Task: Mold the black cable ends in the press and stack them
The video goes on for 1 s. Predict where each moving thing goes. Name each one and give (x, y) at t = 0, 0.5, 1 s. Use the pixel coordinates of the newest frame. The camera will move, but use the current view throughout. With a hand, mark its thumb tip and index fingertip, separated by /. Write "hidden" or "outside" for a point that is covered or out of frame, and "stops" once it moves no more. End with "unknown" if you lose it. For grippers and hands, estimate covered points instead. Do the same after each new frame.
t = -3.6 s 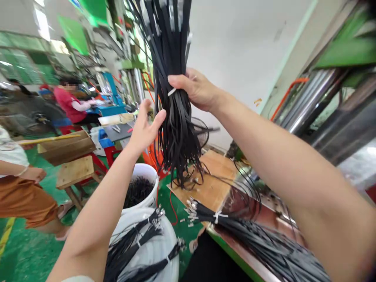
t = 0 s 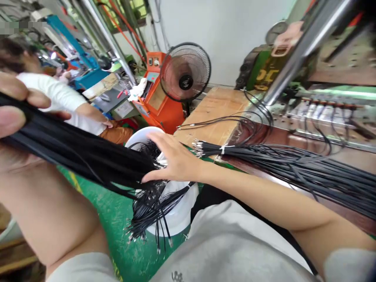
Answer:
right hand: (149, 179)/(146, 141) (251, 191)/(241, 176) unknown

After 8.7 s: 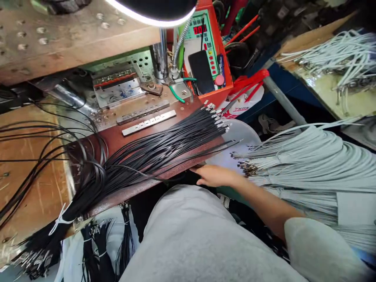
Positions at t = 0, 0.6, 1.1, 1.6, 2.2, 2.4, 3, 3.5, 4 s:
small bunch of black cables: (88, 161) (78, 170) (73, 153) (73, 153) (73, 153) (73, 153) (77, 166) (66, 156) (66, 156)
small bunch of black cables: hidden hidden hidden (189, 117) (184, 115) (188, 113) hidden hidden (184, 110)
right hand: (196, 181)/(189, 177) (221, 134)/(214, 129) (193, 141)/(184, 137) (195, 130)/(189, 124) (214, 99)/(211, 98) (212, 94)/(210, 96) (174, 140)/(166, 130) (162, 164)/(159, 145) (169, 165)/(165, 151)

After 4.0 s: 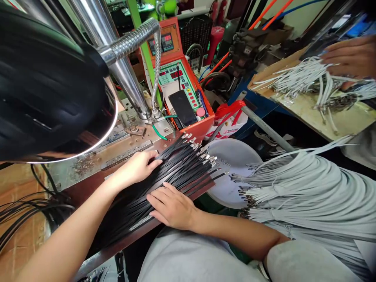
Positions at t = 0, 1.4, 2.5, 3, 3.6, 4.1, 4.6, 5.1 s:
small bunch of black cables: (164, 153) (133, 193) (112, 208) (128, 202) (132, 194) (138, 193) (142, 190) (142, 193)
left hand: (162, 161)/(157, 166) (109, 204)/(102, 189) (43, 192)/(55, 176) (92, 177)/(102, 171) (91, 181)/(105, 174) (111, 178)/(121, 174) (122, 173)/(126, 165) (126, 171)/(130, 169)
right hand: (150, 216)/(148, 198) (129, 171)/(117, 170) (127, 175)/(113, 175) (127, 177)/(118, 178) (125, 164)/(127, 164) (128, 171)/(124, 172) (129, 163)/(127, 163) (133, 165)/(128, 166)

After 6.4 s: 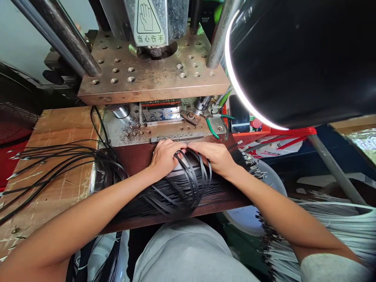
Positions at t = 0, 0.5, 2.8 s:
small bunch of black cables: (193, 180) (191, 180) (171, 141)
slotted metal mold strip: (182, 151) (184, 149) (166, 114)
left hand: (184, 151)/(186, 149) (181, 151)/(186, 149) (147, 121)/(161, 108)
right hand: (197, 153)/(187, 149) (200, 147)/(192, 143) unknown

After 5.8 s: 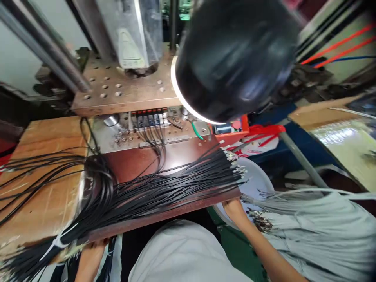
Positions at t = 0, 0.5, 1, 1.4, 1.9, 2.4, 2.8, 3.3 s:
few black cables: hidden hidden (204, 160) (206, 158) (209, 156) (211, 156) (208, 155) (197, 156)
right hand: (222, 196)/(217, 192) (220, 194)/(214, 189) (215, 202)/(206, 191) (205, 184)/(206, 169) (207, 182)/(206, 170) (225, 163)/(221, 154) (227, 146)/(224, 142) (216, 156)/(209, 149)

